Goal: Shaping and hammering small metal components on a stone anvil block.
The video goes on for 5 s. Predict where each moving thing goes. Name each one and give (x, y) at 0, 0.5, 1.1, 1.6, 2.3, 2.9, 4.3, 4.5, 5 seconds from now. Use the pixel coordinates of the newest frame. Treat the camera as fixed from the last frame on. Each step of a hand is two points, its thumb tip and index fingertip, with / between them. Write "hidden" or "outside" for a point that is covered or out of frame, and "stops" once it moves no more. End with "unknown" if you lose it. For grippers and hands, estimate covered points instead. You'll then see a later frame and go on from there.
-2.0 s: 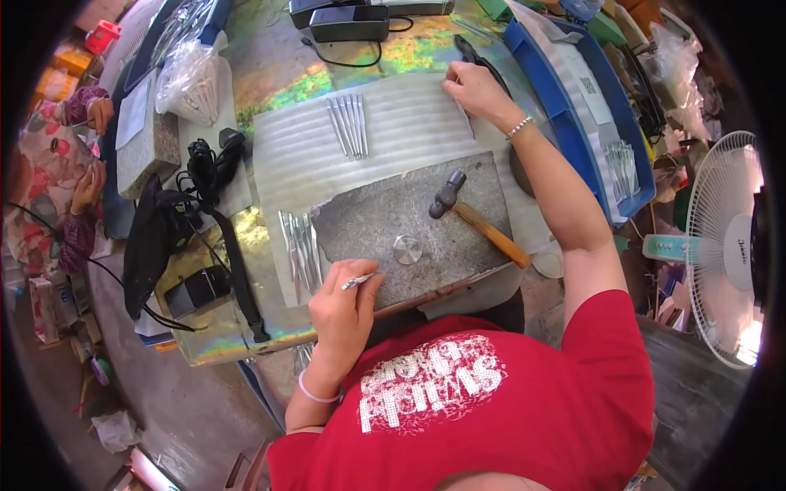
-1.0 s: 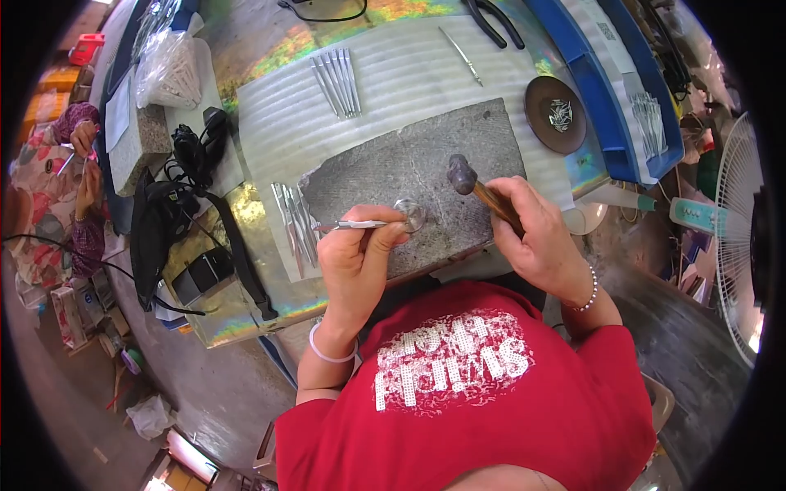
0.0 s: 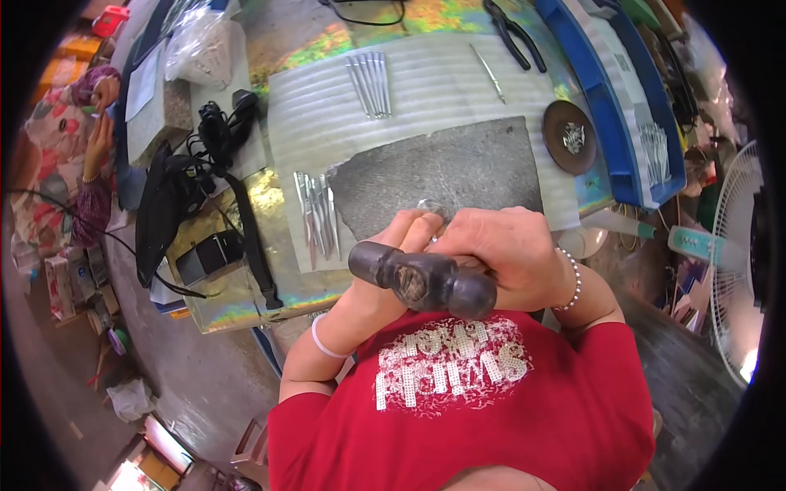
ball-peen hammer with wooden handle: (445, 273) (513, 284) (483, 289) (492, 180) stops
slim silver metal handle with needle tip: (435, 239) (444, 238) (437, 235) (343, 202) (399, 199) (430, 208) (451, 239) (455, 241) (468, 256)
slim silver metal handle with screw end: (489, 72) (489, 72) (489, 72) (489, 72) (489, 72) (489, 72) (468, 232) (471, 235) (481, 253)
left hand: (438, 256)/(446, 234) (429, 240)/(434, 229) (425, 237)/(433, 229) (364, 207)/(382, 211) (417, 219)/(424, 226) (448, 234)/(448, 209) (445, 258)/(446, 243) (448, 263)/(448, 245) (459, 277)/(456, 257)
right hand: (441, 281)/(435, 255) (522, 309)/(509, 255) (529, 304)/(506, 258) (513, 210)/(504, 166) (509, 210)/(502, 168) (498, 72)/(502, 54) (456, 245)/(459, 228) (458, 250)/(463, 230) (465, 263)/(473, 245)

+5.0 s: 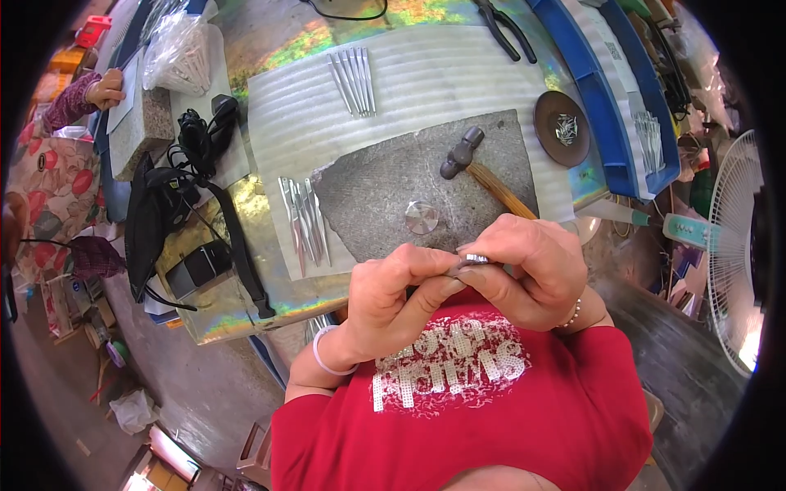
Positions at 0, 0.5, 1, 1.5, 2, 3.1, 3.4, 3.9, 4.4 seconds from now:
slim silver metal handle with needle tip: (464, 263) (453, 275) (458, 277) (468, 265) (467, 270) (455, 272) (455, 250) (401, 227) (421, 267)
slim silver metal handle with screw end: (478, 259) (464, 273) (467, 267) (479, 253) (477, 251) (465, 255) (472, 242) (487, 56) (474, 57)
left hand: (455, 283)/(452, 263) (461, 278)/(448, 270) (480, 262)/(463, 251) (495, 260)/(469, 250) (491, 260)/(465, 253) (472, 262)/(456, 259) (466, 242)/(456, 241) (375, 222)/(381, 215) (413, 280)/(406, 269)
right hand: (462, 272)/(470, 254) (463, 236)/(471, 243) (470, 207)/(474, 219) (490, 196)/(490, 213) (482, 199)/(485, 215) (462, 209)/(465, 223) (480, 169)/(476, 186) (464, 31)/(471, 25) (456, 251)/(445, 243)

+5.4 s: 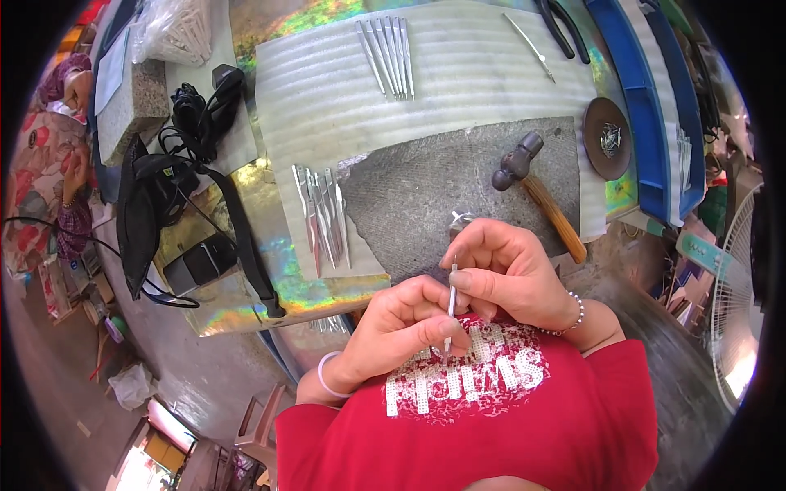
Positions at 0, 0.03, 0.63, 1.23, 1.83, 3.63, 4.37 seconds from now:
slim silver metal handle with needle tip: (451, 307) (451, 306) (447, 324) (447, 326) (444, 326) (453, 301) (482, 336)
black pliers: (560, 23) (560, 23) (560, 23) (560, 23) (560, 23) (674, 177) (530, 295)
left hand: (449, 320)/(456, 309) (449, 321)/(456, 310) (454, 335)/(443, 325) (454, 335)/(441, 327) (452, 338)/(442, 327) (459, 280)/(475, 277) (495, 317)/(511, 312)
right hand: (460, 276)/(450, 263) (459, 276)/(449, 263) (454, 284)/(445, 282) (452, 284)/(438, 290) (452, 282)/(435, 289) (686, 233)/(646, 211) (531, 358)/(522, 342)

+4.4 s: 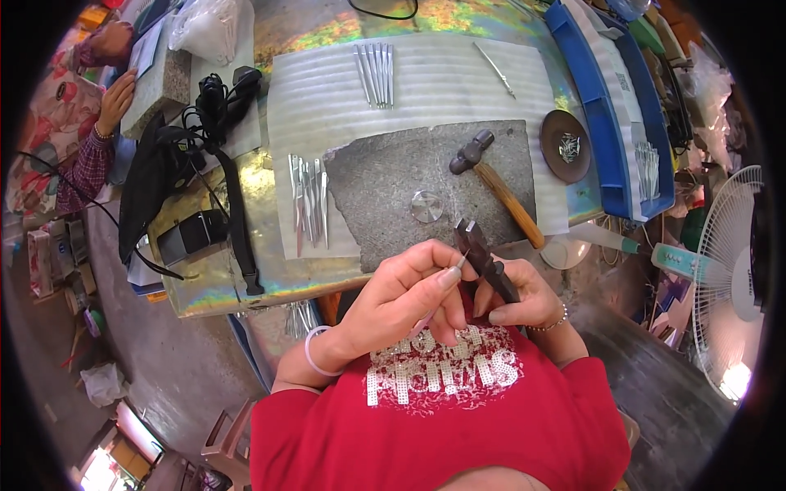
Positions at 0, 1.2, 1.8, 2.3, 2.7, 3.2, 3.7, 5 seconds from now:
slim silver metal handle with needle tip: (440, 295) (454, 288) (444, 287) hidden hidden hidden hidden hidden
black pliers: (486, 265) (480, 286) (469, 288) (447, 296) (435, 308) stops
left hand: (450, 272)/(467, 276) (450, 284)/(465, 297) (439, 286)/(451, 298) (426, 292)/(424, 291) (413, 304)/(416, 316) (411, 302)/(408, 298) (410, 305)/(411, 318) (415, 302)/(420, 314)
right hand: (492, 328)/(483, 314) (473, 317)/(470, 302) (468, 313)/(470, 292) (444, 312)/(453, 296) (439, 322)/(444, 305) (435, 322)/(441, 306) (432, 331)/(441, 307) (433, 318)/(442, 304)

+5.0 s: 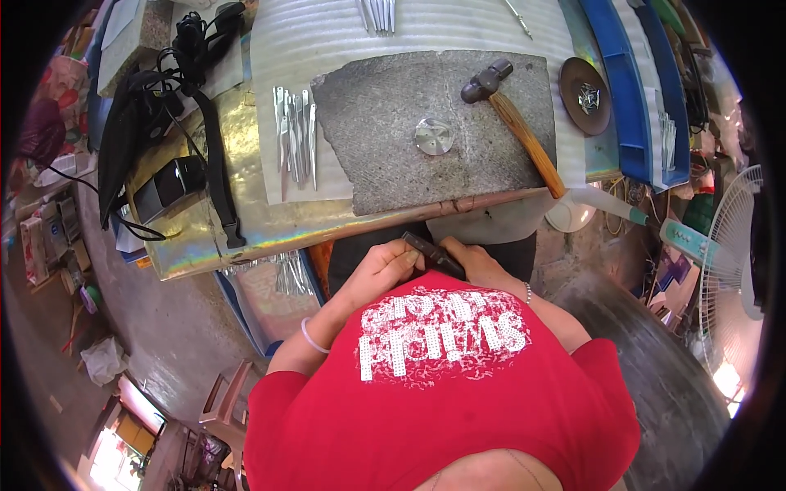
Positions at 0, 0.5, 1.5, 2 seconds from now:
black pliers: (435, 255) (425, 263) (416, 266) (417, 266)
left hand: (415, 255)/(420, 268) (406, 266)/(406, 268) (394, 270)/(396, 266) (389, 267)/(393, 259)
right hand: (435, 273)/(444, 258) (429, 288)/(434, 262) stops

